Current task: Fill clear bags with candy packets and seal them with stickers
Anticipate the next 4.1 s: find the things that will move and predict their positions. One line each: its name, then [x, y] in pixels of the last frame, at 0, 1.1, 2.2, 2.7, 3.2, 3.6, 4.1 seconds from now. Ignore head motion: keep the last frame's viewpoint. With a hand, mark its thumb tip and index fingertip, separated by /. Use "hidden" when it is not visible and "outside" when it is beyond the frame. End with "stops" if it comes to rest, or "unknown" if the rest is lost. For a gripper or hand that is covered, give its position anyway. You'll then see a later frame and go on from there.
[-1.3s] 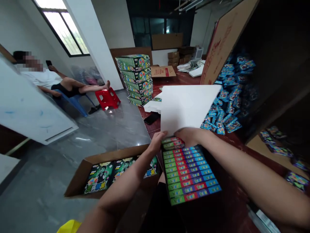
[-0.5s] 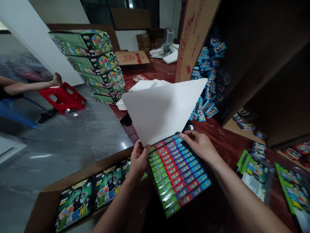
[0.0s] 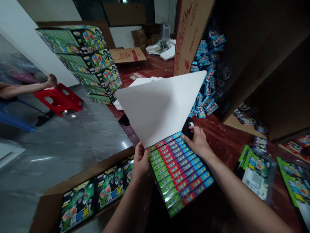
green display box filled with candy: [179, 172] [175, 176] [170, 160] [165, 143] [163, 137] stops
left hand: [151, 146]/[146, 141] [144, 138]/[143, 138] [168, 200]/[167, 172] [167, 166]/[177, 154] [172, 158]/[178, 146] [174, 161]/[178, 146] [177, 166]/[179, 146]
right hand: [183, 135]/[189, 129] [215, 155]/[208, 142] [190, 182]/[182, 171] [207, 133]/[204, 133] [201, 135]/[199, 139] [196, 139]/[197, 144] [181, 164]/[184, 160]

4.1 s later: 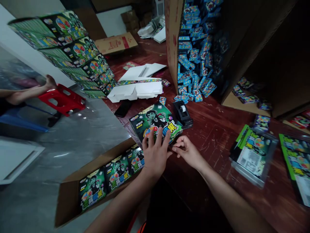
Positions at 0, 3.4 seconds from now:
left hand: [171, 150]/[171, 132] [148, 95]/[141, 40]
right hand: [174, 148]/[178, 144] [182, 157]/[171, 136]

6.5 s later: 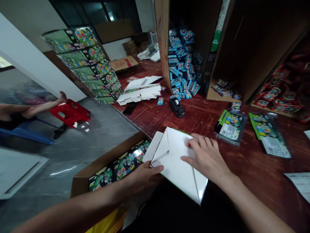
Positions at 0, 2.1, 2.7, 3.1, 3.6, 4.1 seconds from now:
empty folding display box, white inside: [178, 162] [145, 94] [153, 93] stops
clear bag with green card: hidden [224, 131] [223, 135] [218, 132] [214, 134] [214, 134]
left hand: [163, 167]/[162, 163] [144, 120]/[149, 108] [238, 120]/[235, 120] [217, 109]/[213, 107] [198, 88]/[195, 76] [196, 85]/[195, 78]
right hand: [185, 155]/[190, 147] [226, 124]/[231, 113] [244, 113]/[243, 119] [224, 120]/[220, 125] [228, 103]/[234, 90] [214, 75]/[220, 72]

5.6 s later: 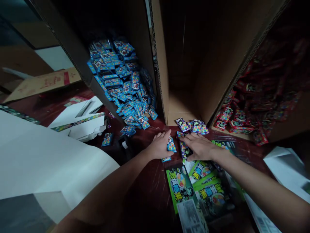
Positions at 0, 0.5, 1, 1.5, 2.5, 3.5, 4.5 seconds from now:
blue candy packet: [170, 144] [169, 148] [166, 149] [168, 143] [160, 133] [158, 137] [158, 137]
blue candy packet: [166, 159] [162, 159] [158, 160] [153, 161] [153, 160] [156, 162] [163, 154]
purple candy packet: hidden hidden [178, 135] [178, 135] [172, 136] [168, 136] [168, 136]
purple candy packet: hidden hidden hidden [189, 150] [180, 133] [176, 157] [173, 152]
left hand: [173, 153]/[172, 131] [170, 157]/[174, 141] [170, 157]/[165, 140] [172, 152]/[168, 132] [169, 145]/[174, 136] [154, 171]/[157, 147] [149, 128]/[145, 115]
right hand: [189, 159]/[179, 140] [182, 156]/[178, 138] [179, 141]/[180, 139] [192, 160]/[182, 143] [180, 138]/[180, 133] [178, 165]/[171, 143] [192, 147]/[193, 130]

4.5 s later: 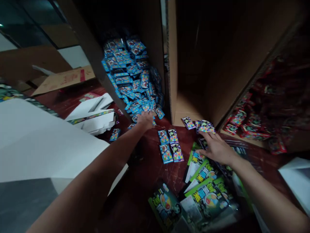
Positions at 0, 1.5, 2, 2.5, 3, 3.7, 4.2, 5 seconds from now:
blue candy packet: hidden hidden hidden hidden [184, 134] [194, 131] [192, 139] [183, 135]
purple candy packet: hidden [221, 163] [213, 151] [208, 148] [207, 156] [207, 141] [199, 142] [192, 134]
left hand: [154, 126]/[152, 113] [148, 121]/[151, 116] unknown
right hand: [198, 148]/[199, 131] [221, 170]/[215, 149] [215, 162]/[213, 140] [208, 149]/[208, 141] [210, 169]/[201, 144] [207, 150]/[207, 127] [200, 151]/[197, 130] [201, 135]/[200, 121]

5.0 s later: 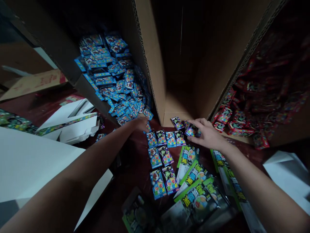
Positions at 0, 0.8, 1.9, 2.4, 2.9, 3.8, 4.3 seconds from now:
blue candy packet: [147, 127] [190, 158] [183, 160] stops
blue candy packet: hidden hidden hidden [141, 120] [189, 138] [191, 178] [188, 182]
purple candy packet: [190, 131] [207, 162] [194, 158] stops
purple candy packet: hidden hidden [189, 128] [192, 129] [211, 146] [213, 184] [199, 187]
left hand: [149, 131]/[149, 123] [189, 172]/[190, 144] [146, 126]/[147, 118] [141, 126]/[144, 116] [192, 134]/[190, 131] [193, 202]/[199, 195] [198, 195]/[193, 161]
right hand: [190, 138]/[188, 123] [209, 172]/[205, 148] [190, 141]/[185, 118] [189, 136]/[187, 122] [216, 141]/[215, 140] [220, 189]/[220, 174] [192, 162]/[194, 145]

